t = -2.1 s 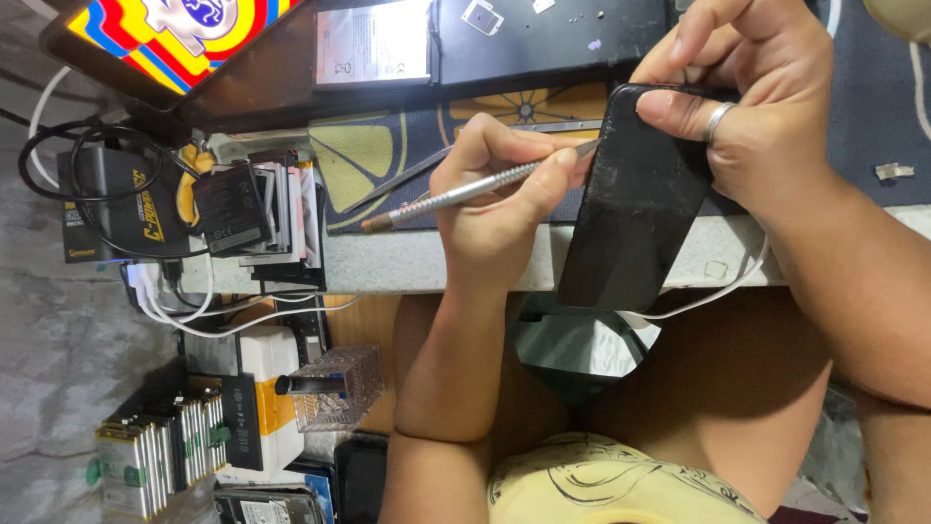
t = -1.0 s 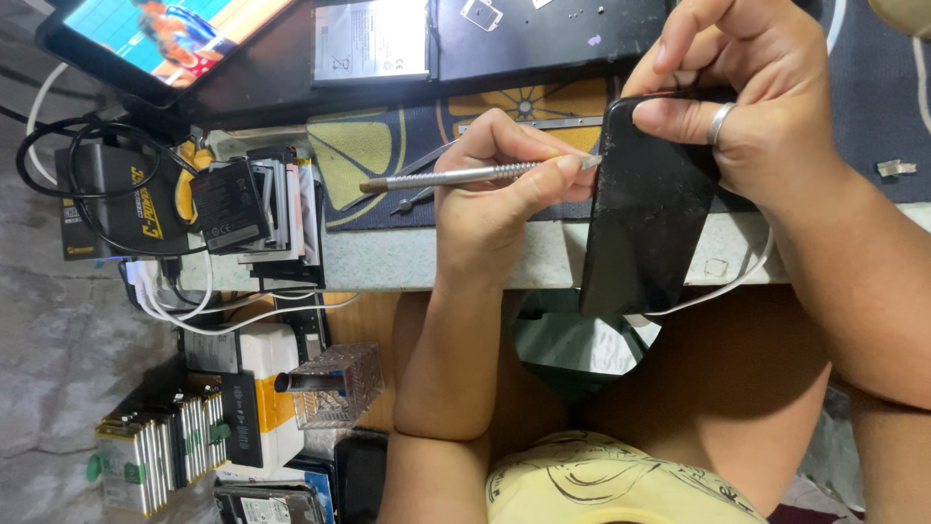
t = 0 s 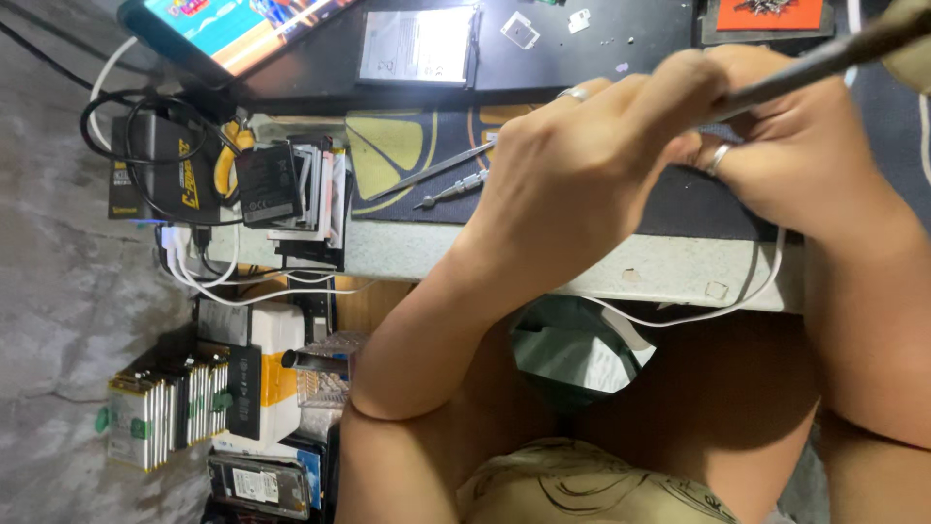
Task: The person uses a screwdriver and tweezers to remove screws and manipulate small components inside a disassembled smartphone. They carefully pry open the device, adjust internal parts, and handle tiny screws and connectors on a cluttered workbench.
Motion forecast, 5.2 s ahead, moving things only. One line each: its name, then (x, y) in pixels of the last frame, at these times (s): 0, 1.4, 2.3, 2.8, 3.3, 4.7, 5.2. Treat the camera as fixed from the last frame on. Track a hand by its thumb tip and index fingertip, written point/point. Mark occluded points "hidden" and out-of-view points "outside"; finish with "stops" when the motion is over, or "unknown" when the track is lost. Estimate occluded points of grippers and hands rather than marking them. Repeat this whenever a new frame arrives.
black disassembled smartphone: hidden (634, 164) (609, 190) (607, 199) (601, 199) (565, 204) (580, 202)
silver craft knife with brass end: (807, 68) (605, 97) (600, 134) (605, 144) (604, 151) hidden (735, 321)
thin metal pry tool: (433, 170) (433, 170) (433, 170) (433, 170) (433, 170) (402, 154) (405, 118)
left hand: (696, 133)/(702, 77) (678, 110)/(647, 113) (677, 142)/(650, 142) (681, 151)/(656, 151) (682, 157)/(654, 150) (713, 256)/(714, 222) (710, 266)/(701, 236)
right hand: (670, 150)/(667, 111) (710, 137)/(678, 131) (713, 149)/(680, 155) (719, 161)/(683, 166) (706, 165)/(680, 163) (509, 138)/(467, 105) (471, 100)/(476, 96)

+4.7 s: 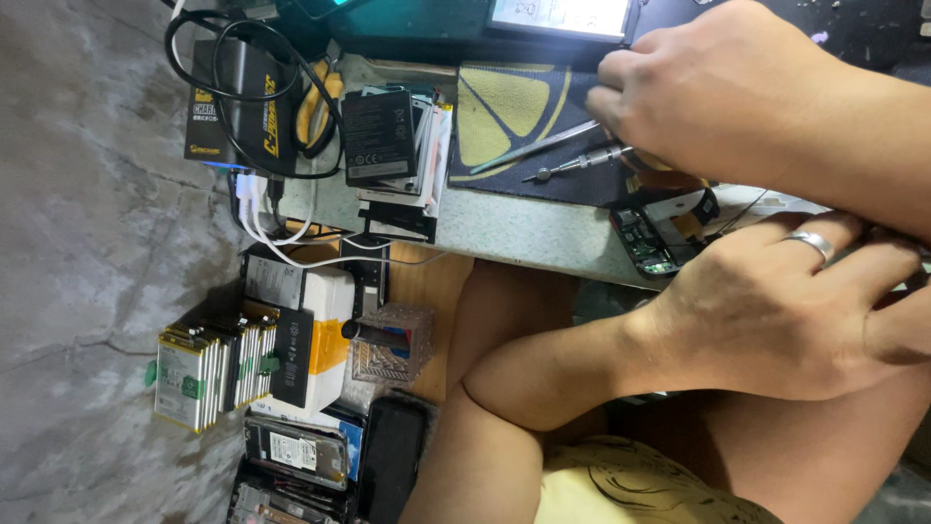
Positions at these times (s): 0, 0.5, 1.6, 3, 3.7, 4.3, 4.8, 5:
black disassembled smartphone: (720, 226) (753, 229) (823, 238) (823, 238) (811, 243) (780, 252) (763, 296) (816, 292)
thin metal pry tool: (545, 144) (599, 107) outside outside outside outside outside outside
flat silver metal strip: (792, 137) (792, 137) (792, 137) (833, 60) (871, 58) stops
left hand: (913, 316)/(929, 279) (919, 328)/(922, 295) (905, 343)/(923, 322) (899, 384)/(896, 355) (896, 398)/(907, 366) outside (905, 395)/(904, 397) (909, 419)/(903, 403)
right hand: (653, 139)/(610, 94) (638, 94)/(641, 89) (921, 148)/(903, 131) (881, 93)/(891, 84) unknown

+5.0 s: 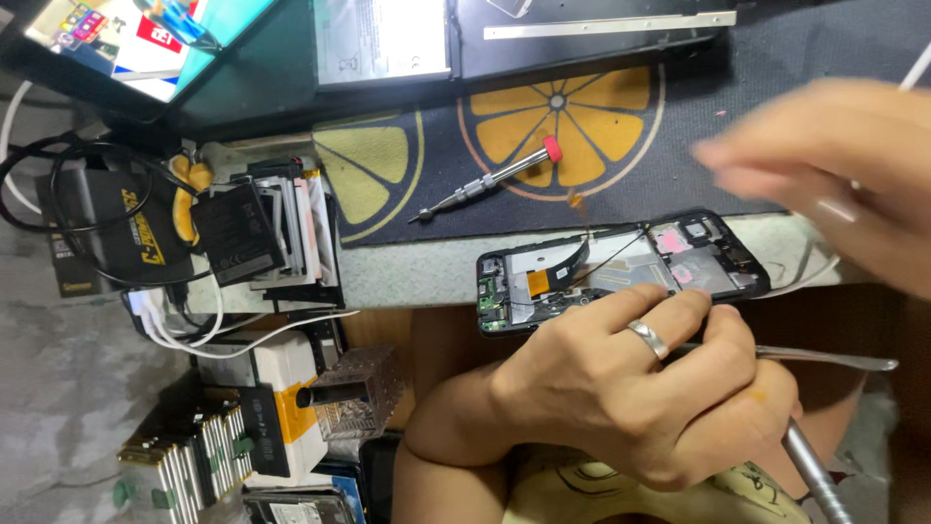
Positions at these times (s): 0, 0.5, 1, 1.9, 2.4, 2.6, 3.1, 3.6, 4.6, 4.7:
black disassembled smartphone: (623, 272) (609, 270) (601, 276) (621, 282) (617, 280) (615, 279) (616, 279) (619, 281) (618, 269) (619, 270)
silver craft knife with brass end: (793, 441) (794, 445) (778, 447) (802, 459) (799, 451) (800, 449) (801, 450) (800, 452) (794, 447) (794, 446)
red-capped precision screwdriver: (487, 182) (437, 161) (414, 185) stops
flat silver metal strip: (610, 25) (610, 25) (610, 25) (610, 25) (610, 25) (610, 25) (610, 25) (599, 19) (568, 6) (568, 6)
left hand: (733, 378)/(729, 361) (738, 399)/(726, 368) (725, 389)/(714, 362) (736, 392)/(732, 371) (738, 393)/(735, 371) (733, 390)/(730, 368) (737, 389)/(731, 373) (736, 392)/(738, 374) (719, 386)/(736, 367) (719, 386)/(737, 367)
right hand: (733, 198)/(704, 160) (531, 152)/(504, 120) unknown

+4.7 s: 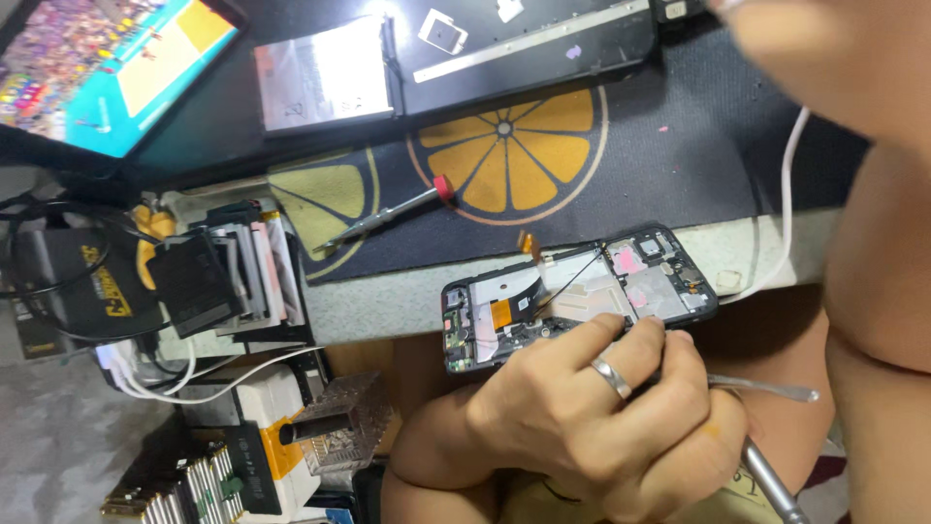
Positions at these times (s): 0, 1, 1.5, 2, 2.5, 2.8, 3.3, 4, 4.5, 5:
black disassembled smartphone: (579, 297) (576, 310) (573, 307) (574, 305) (579, 312) (578, 324) (582, 309) (581, 319) (572, 305) (551, 266)
silver craft knife with brass end: (754, 458) (758, 475) (761, 474) (753, 469) (755, 485) (755, 496) (761, 492) (763, 498) (759, 477) (612, 306)
thin metal pry tool: (717, 380) (724, 391) (727, 390) (723, 386) (733, 402) (732, 413) (739, 403) (732, 412) (721, 378) (611, 194)
left hand: (683, 402)/(697, 384) (694, 419)/(684, 394) (695, 420)/(675, 398) (691, 420)/(674, 386) (691, 423)/(686, 407) (689, 438)/(693, 418) (685, 427)/(696, 411) (697, 448)/(703, 420) (710, 410)/(690, 386) (656, 254)/(636, 235)
right hand: (664, 48)/(648, 32) (654, 176)/(641, 165) (586, 16)/(587, 21) (627, 18)/(636, 16) (598, 231)/(566, 147) (539, 251)/(477, 187) (717, 64)/(687, 100) (676, 74)/(651, 136) (700, 73)/(620, 134) (707, 163)/(622, 178)

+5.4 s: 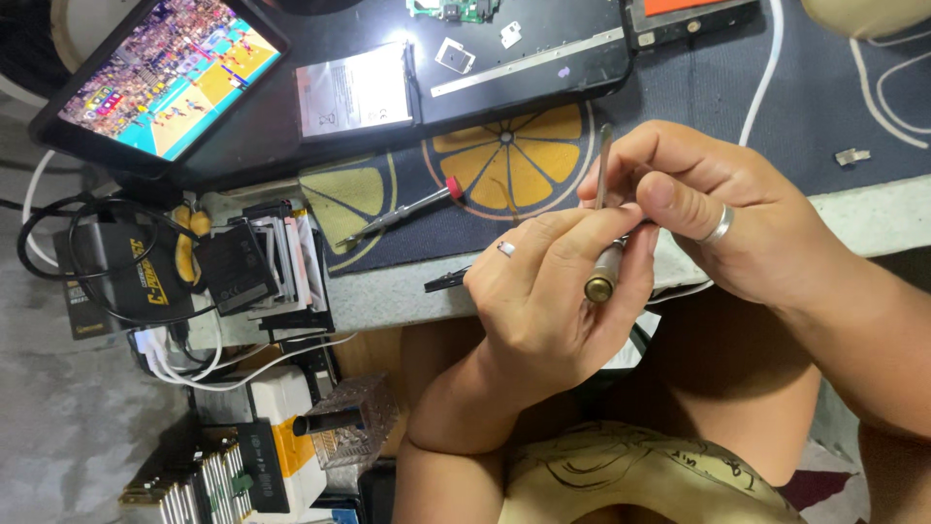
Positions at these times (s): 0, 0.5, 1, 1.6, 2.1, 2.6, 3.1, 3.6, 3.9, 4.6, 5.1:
silver craft knife with brass end: (605, 269) (621, 267) (616, 280) (599, 286) (608, 273) (603, 278) (590, 285) (610, 286) (612, 288) (618, 286) (615, 299)
right hand: (659, 186)/(608, 190) (661, 183)/(612, 190) (649, 191)/(612, 196) (691, 154)/(651, 211) (665, 184)/(638, 212) (658, 199)/(627, 216) (663, 176)/(638, 219) (673, 164)/(649, 215) (685, 164)/(650, 212) (674, 193)/(640, 215) (682, 189)/(642, 217)

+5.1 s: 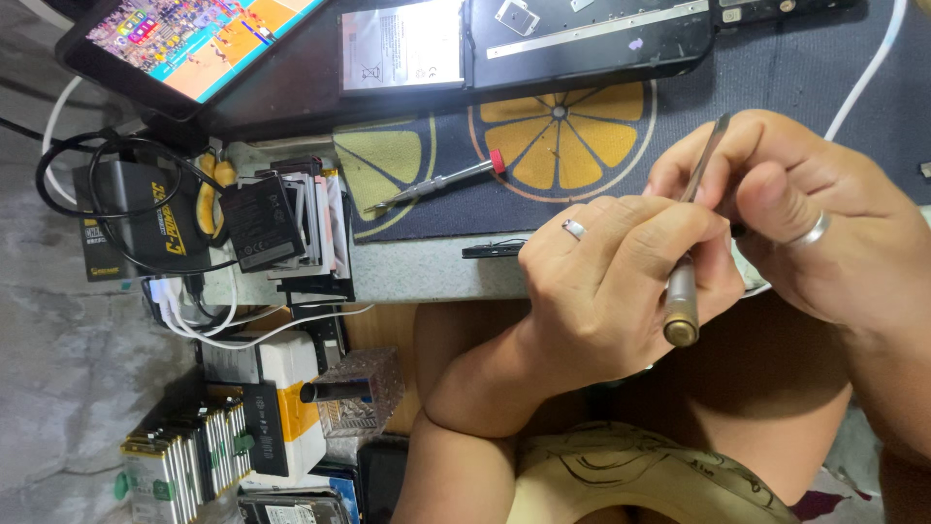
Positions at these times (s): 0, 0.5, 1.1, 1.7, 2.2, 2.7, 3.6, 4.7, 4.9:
silver craft knife with brass end: (681, 297) (682, 299) (687, 299) (683, 310) (675, 304) (688, 299) (681, 315) stops
thin metal pry tool: (695, 179) (699, 180) (710, 178) (706, 182) (697, 183) (706, 177) (709, 185) (702, 205) (707, 207)
left hand: (714, 220)/(704, 214) (715, 219)/(711, 206) (732, 223)/(722, 204) (721, 216)/(711, 214) (723, 217)/(714, 206) (722, 222)/(726, 197) (722, 219)/(716, 217) (744, 239)/(708, 232) (746, 238)/(713, 234)
right hand: (775, 183)/(712, 211) (780, 158)/(725, 207) (777, 195)/(717, 213) (783, 199)/(713, 214) (792, 168)/(727, 211) (780, 193)/(720, 195) (800, 163)/(730, 205) (805, 153)/(740, 223) (812, 155)/(743, 209)

